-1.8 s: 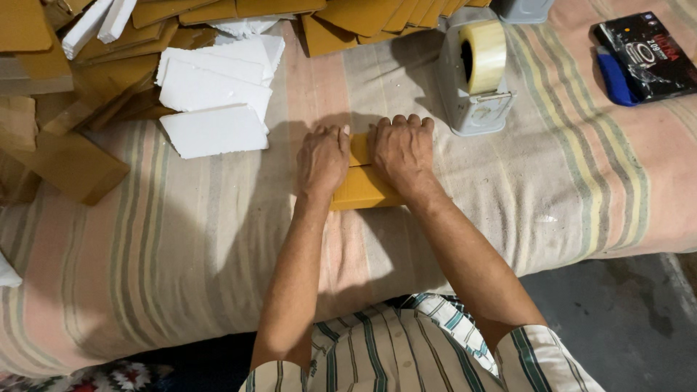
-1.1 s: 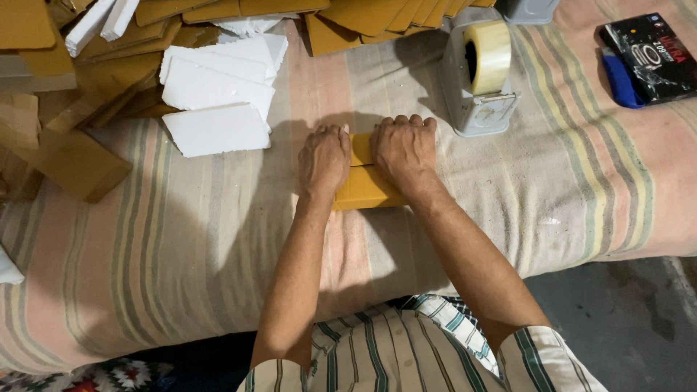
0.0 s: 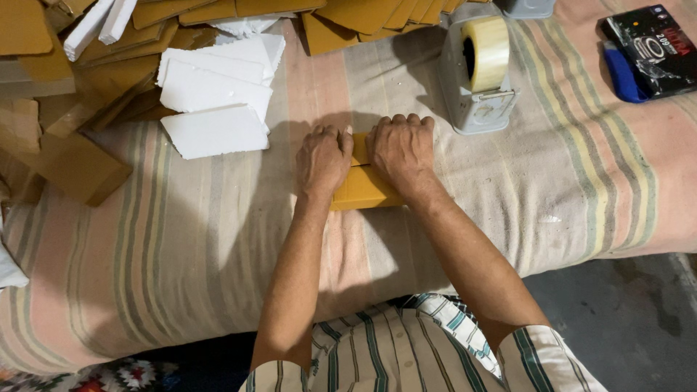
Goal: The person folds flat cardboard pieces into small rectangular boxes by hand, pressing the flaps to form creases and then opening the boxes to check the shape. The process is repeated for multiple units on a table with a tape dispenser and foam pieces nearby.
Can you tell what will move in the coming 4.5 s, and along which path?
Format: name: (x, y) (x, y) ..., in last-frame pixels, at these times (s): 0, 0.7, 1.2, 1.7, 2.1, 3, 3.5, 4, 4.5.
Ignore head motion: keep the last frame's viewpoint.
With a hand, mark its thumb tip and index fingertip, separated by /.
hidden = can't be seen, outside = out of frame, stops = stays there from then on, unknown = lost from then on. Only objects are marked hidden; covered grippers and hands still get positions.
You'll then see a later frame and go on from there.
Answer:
small yellow cardboard box: (365, 170) (364, 170) (365, 170) (364, 168) (368, 166) (381, 157) (373, 153) (370, 153) (371, 161)
left hand: (347, 131)/(333, 136) (346, 130)/(334, 136) (345, 131)/(335, 141) (344, 126)/(335, 134) (375, 192)/(358, 145) (315, 122)/(329, 114) (319, 130)/(311, 141) (337, 132)/(323, 125) (314, 139)/(331, 128)
right hand: (375, 131)/(391, 138) (366, 132)/(388, 137) (378, 132)/(398, 140) (353, 178)/(369, 127) (377, 213)/(378, 132) (426, 104)/(411, 109) (429, 96)/(413, 104) (400, 125)/(400, 107) (442, 118)/(398, 120)

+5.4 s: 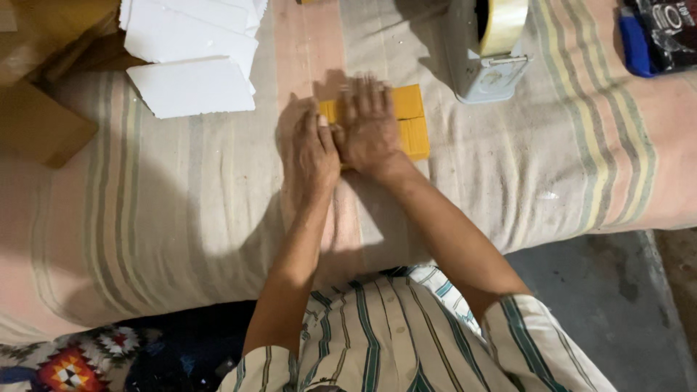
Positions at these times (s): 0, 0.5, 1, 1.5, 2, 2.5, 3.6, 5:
left hand: (323, 120)/(310, 101) (340, 116)/(336, 90) (339, 91)/(331, 111) (360, 91)/(353, 99) (347, 96)/(341, 105) (365, 163)/(349, 117) (339, 145)/(324, 117) outside
right hand: (330, 122)/(345, 84) (379, 97)/(394, 85) (386, 96)/(396, 94) (394, 95)/(402, 90) (368, 95)/(375, 92) (359, 180)/(376, 98) (390, 157)/(412, 105) (386, 74)/(374, 63)

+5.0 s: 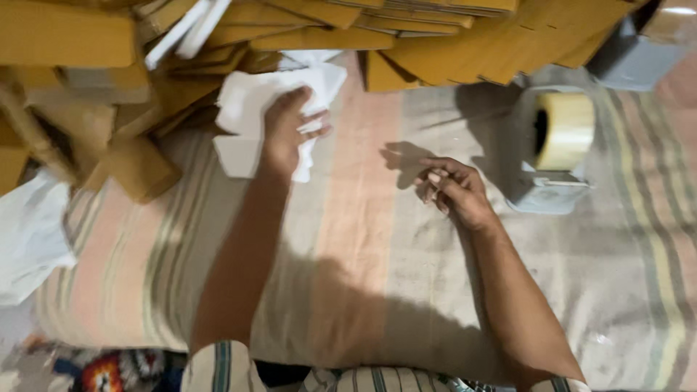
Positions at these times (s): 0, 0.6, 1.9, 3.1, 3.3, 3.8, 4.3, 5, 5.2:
small yellow cardboard box: (441, 57) (449, 49) (424, 252) (414, 246) (418, 234) (397, 245) (400, 234) (404, 239) (407, 238)
left hand: (301, 90)/(301, 85) (423, 63)/(436, 88) (344, 242)/(343, 232) (307, 196)/(357, 168) (315, 190)/(373, 171) (341, 251)/(360, 206) (379, 221)/(342, 165) (378, 224)/(369, 190) (411, 206)/(396, 180)
right hand: (435, 177)/(424, 164) (424, 187)/(418, 184) (598, 251)/(534, 243) (431, 326)/(527, 246) (441, 310)/(527, 219) (430, 276)/(450, 219) (464, 237)/(509, 198) (405, 211)/(426, 175) (425, 211)/(447, 179)

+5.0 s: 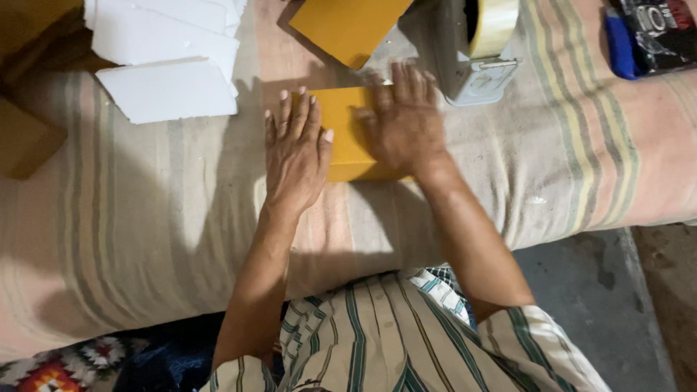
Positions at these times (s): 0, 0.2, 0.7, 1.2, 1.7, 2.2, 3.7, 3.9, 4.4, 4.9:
left hand: (327, 130)/(311, 97) (357, 106)/(337, 83) (355, 86)/(352, 95) (325, 92)/(315, 87) (331, 92)/(328, 89) (322, 89)/(320, 90) (332, 81)/(324, 86) (343, 97)/(340, 74) (342, 180)/(327, 116) (345, 162)/(340, 101)
right hand: (352, 112)/(366, 72) (372, 108)/(388, 72) (381, 113)/(389, 84) (387, 114)/(395, 91) (350, 95)/(362, 83) (341, 92)/(352, 94) (346, 121)/(378, 76) (348, 181)/(368, 88) (353, 184)/(368, 92) (371, 144)/(375, 91)

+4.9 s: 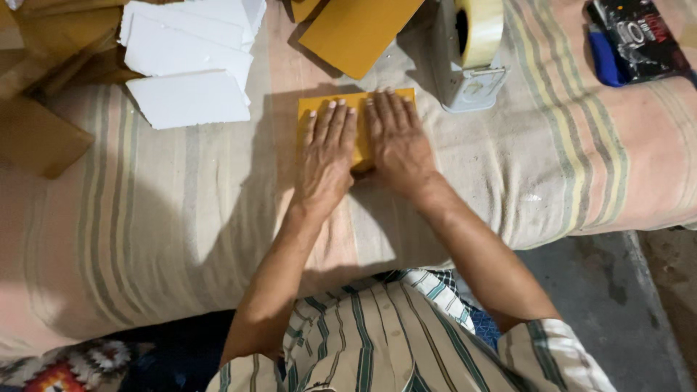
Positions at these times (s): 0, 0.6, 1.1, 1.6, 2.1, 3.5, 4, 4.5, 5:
left hand: (348, 163)/(344, 105) (337, 172)/(322, 109) (371, 110)/(358, 81) (333, 105)/(327, 92) (333, 90)/(328, 95) (362, 178)/(317, 135) (361, 126)/(342, 95) (345, 109)/(332, 93) (347, 89)/(334, 91)
right hand: (372, 146)/(375, 96) (384, 158)/(385, 95) (372, 149)/(391, 97) (333, 89)/(342, 89) (387, 95)/(402, 82) (364, 176)/(382, 131) (380, 146)/(389, 122) (368, 101)/(389, 90) (359, 95)/(378, 95)

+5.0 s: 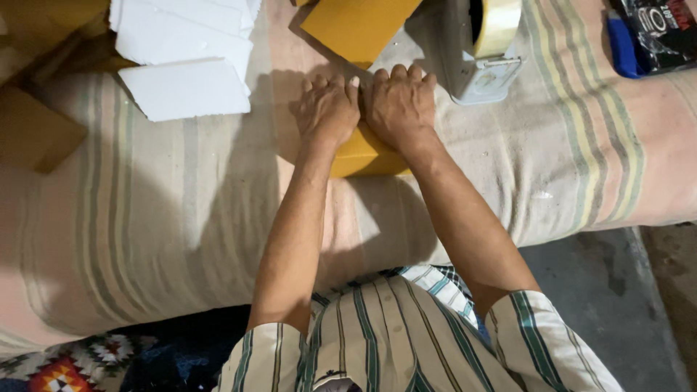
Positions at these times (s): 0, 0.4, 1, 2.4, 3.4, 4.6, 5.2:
left hand: (354, 79)/(339, 81) (350, 61)/(334, 88) (329, 106)/(314, 117) (340, 146)/(328, 123) (362, 106)/(356, 103) (334, 97)/(333, 102) (327, 93)/(323, 99)
right hand: (366, 86)/(386, 85) (357, 85)/(374, 79) (397, 99)/(425, 95) (362, 109)/(362, 76) (374, 112)/(382, 103) (350, 108)/(358, 103) (353, 99)/(362, 100)

